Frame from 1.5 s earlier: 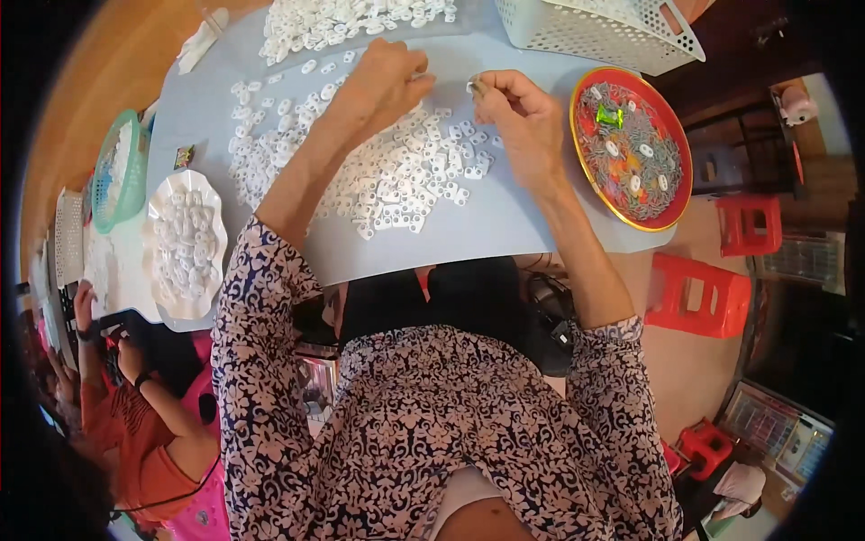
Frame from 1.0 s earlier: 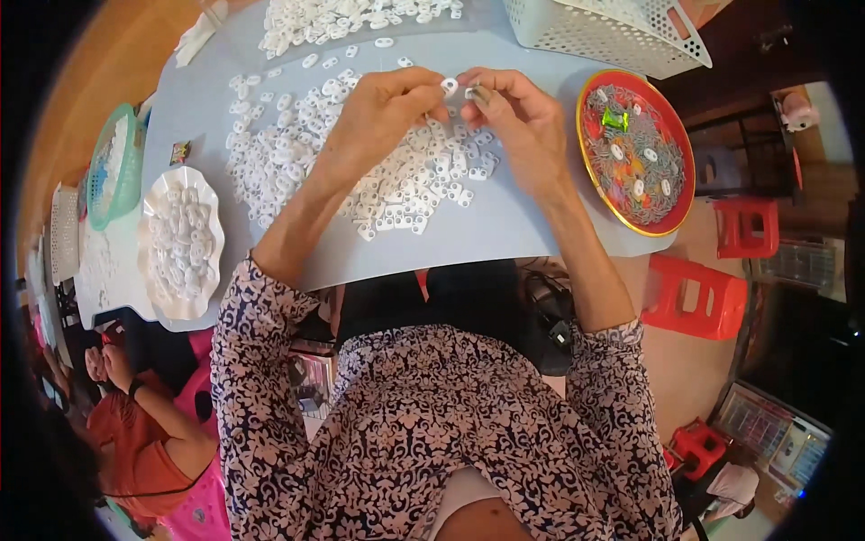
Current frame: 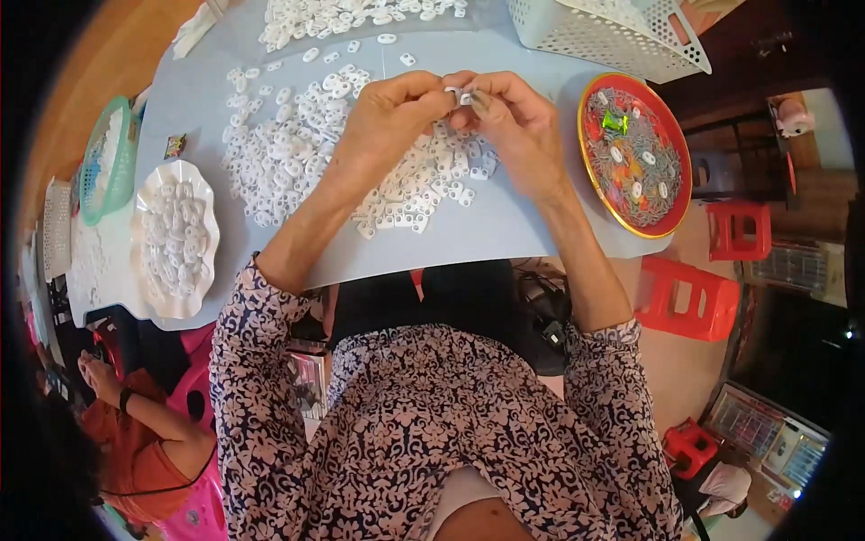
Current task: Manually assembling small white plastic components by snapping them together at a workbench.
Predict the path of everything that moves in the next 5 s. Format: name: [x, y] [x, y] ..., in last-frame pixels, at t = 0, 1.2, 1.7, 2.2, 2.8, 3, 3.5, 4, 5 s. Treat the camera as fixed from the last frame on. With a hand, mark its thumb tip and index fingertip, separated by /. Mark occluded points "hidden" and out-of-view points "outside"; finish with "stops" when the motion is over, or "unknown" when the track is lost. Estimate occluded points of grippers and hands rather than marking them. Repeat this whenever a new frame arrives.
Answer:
left hand: [447, 97]/[453, 111] [440, 92]/[450, 104] [431, 81]/[445, 105] [436, 84]/[449, 108] [439, 90]/[443, 117] [442, 94]/[443, 122] [435, 95]/[437, 123] [440, 108]/[433, 130] [437, 114]/[434, 116]
right hand: [479, 97]/[463, 94] [494, 90]/[475, 81] [465, 108]/[463, 86] [466, 109]/[468, 82] [469, 107]/[470, 81] [468, 108]/[469, 83] [447, 124]/[451, 87] [450, 125]/[464, 101] [456, 108]/[450, 100]

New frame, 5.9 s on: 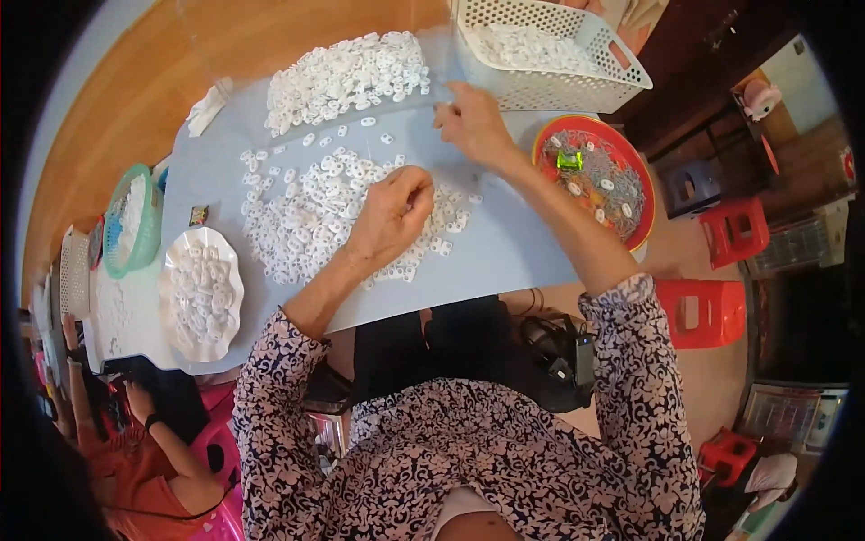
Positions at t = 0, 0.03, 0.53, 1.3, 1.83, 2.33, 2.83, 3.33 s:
clear plastic bin of white parts: [341, 62] [341, 62] [329, 63] [321, 74] [309, 79] [309, 79] [309, 79] [309, 86]
left hand: [423, 193]/[423, 188] [424, 194]/[423, 188] [428, 199]/[429, 192] [437, 206]/[439, 198] [415, 183]/[412, 179] [420, 186]/[421, 181] [421, 188]/[421, 184] [429, 193]/[430, 188]
right hand: [440, 107]/[442, 94] [439, 105]/[441, 97] [421, 94]/[434, 86] [439, 80]/[433, 75] [467, 140]/[458, 132] [440, 97]/[425, 93] [449, 119]/[437, 110] [421, 98]/[426, 96]

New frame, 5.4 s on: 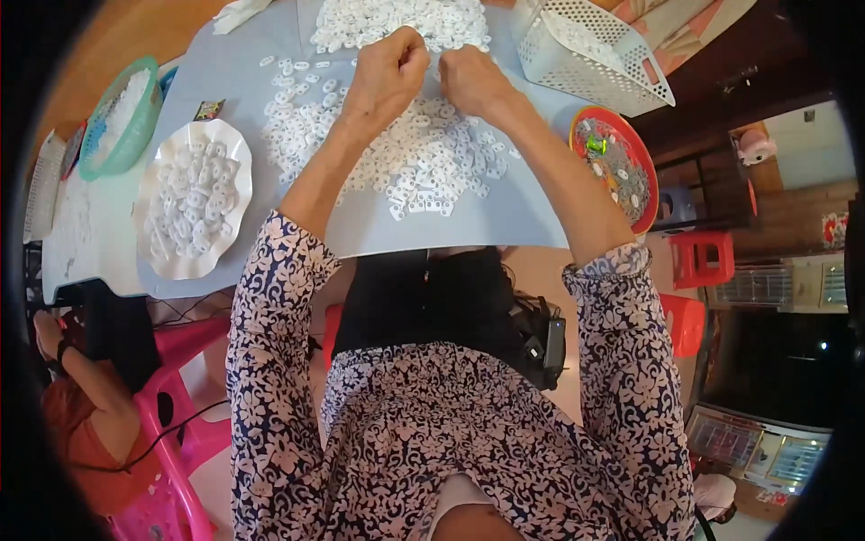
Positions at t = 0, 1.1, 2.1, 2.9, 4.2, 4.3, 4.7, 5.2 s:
left hand: [419, 50]/[421, 55] [385, 65]/[385, 66] [410, 76]/[409, 79] [433, 84]/[431, 84] [435, 72]/[442, 85] [432, 71]/[441, 88] [438, 77]/[444, 98] [442, 75]/[444, 99]
right hand: [451, 82]/[446, 81] [456, 78]/[447, 72] [464, 90]/[453, 79] [460, 107]/[457, 96] [462, 66]/[448, 63] [458, 74]/[447, 71] [459, 81]/[448, 78] [460, 73]/[456, 84]

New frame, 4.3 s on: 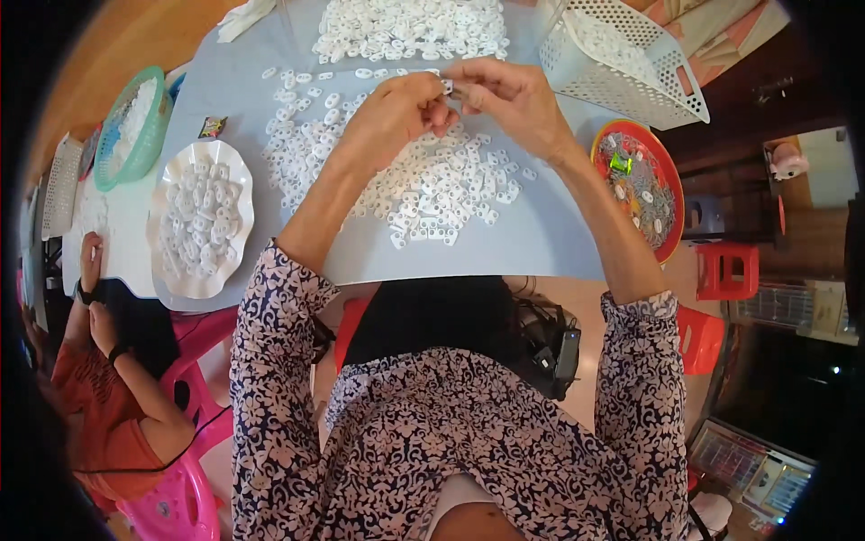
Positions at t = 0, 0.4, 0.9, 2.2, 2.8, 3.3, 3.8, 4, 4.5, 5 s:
white two-hole plastic insert: [447, 88] [450, 94] [455, 81] [456, 93] [456, 96] [463, 100] [453, 96] [448, 97] [458, 104] [457, 101]
left hand: [434, 82]/[445, 100] [440, 88]/[447, 112] [444, 87]/[448, 112] [454, 103]/[454, 121] [456, 106]/[454, 123] [459, 107]/[455, 124] [448, 101]/[445, 122] [445, 105]/[442, 124] [450, 109]/[449, 129] [451, 105]/[452, 125]
right hand: [462, 85]/[451, 81] [461, 94]/[451, 90] [465, 83]/[463, 94] [535, 121]/[535, 119] [558, 104]/[558, 104] [574, 121]/[573, 112] [481, 94]/[473, 90] [473, 89]/[465, 80] [469, 94]/[464, 78] [472, 93]/[469, 74]

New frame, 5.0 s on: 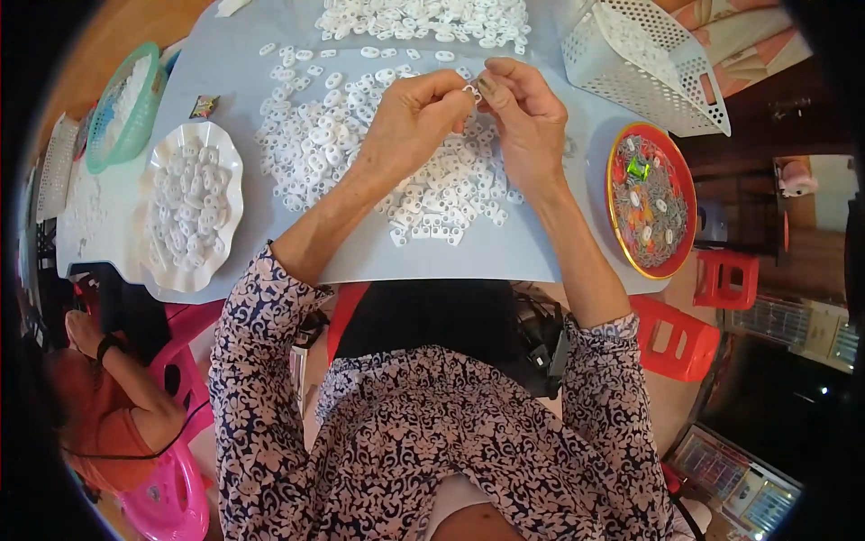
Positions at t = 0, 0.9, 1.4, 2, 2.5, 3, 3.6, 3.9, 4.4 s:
white two-hole plastic insert: [472, 92] [471, 89] [474, 94] [475, 97] [467, 90] [476, 98] [490, 82] stops
left hand: [464, 97]/[463, 118] [465, 102]/[455, 120] [467, 106]/[454, 126] [462, 101]/[459, 122] [461, 100]/[455, 120] [468, 103]/[462, 122] [442, 51]/[438, 55] [438, 67]/[438, 58] [441, 71]/[439, 66]
right hand: [489, 85]/[487, 64] [480, 88]/[479, 72] [484, 91]/[480, 98] [487, 87]/[477, 96] [489, 85]/[481, 100] [483, 86]/[481, 97] [501, 77]/[493, 76] [495, 80]/[490, 83] [492, 82]/[485, 85]

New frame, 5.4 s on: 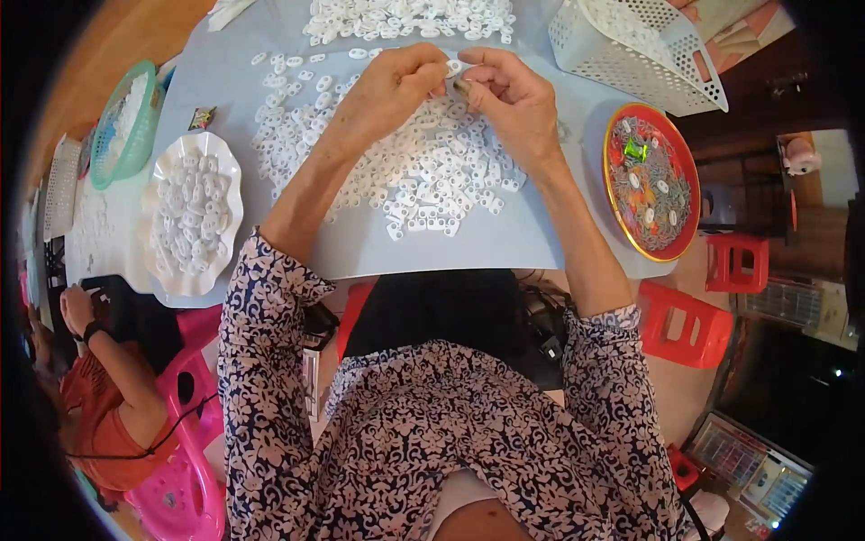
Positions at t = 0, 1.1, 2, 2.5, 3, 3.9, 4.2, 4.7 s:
white two-hole plastic insert: [458, 81] [457, 84] [467, 82] [467, 81] [460, 85] [465, 84] [469, 86] [474, 89]
white oval plastic shell: [453, 66] [463, 71] [462, 70] [464, 70] [462, 75] [461, 77] [466, 80] hidden
left hand: [439, 67]/[443, 82] [450, 72]/[440, 98] [447, 68]/[445, 89] [449, 71]/[449, 87] [448, 70]/[443, 93] [448, 73]/[439, 97] [453, 75]/[446, 95] [456, 77]/[447, 99]
right hand: [465, 87]/[463, 61] [466, 86]/[462, 63] [462, 88]/[459, 63] [464, 89]/[458, 60] [459, 92]/[456, 64] [455, 99]/[461, 75] [459, 99]/[468, 80] [463, 96]/[468, 85]

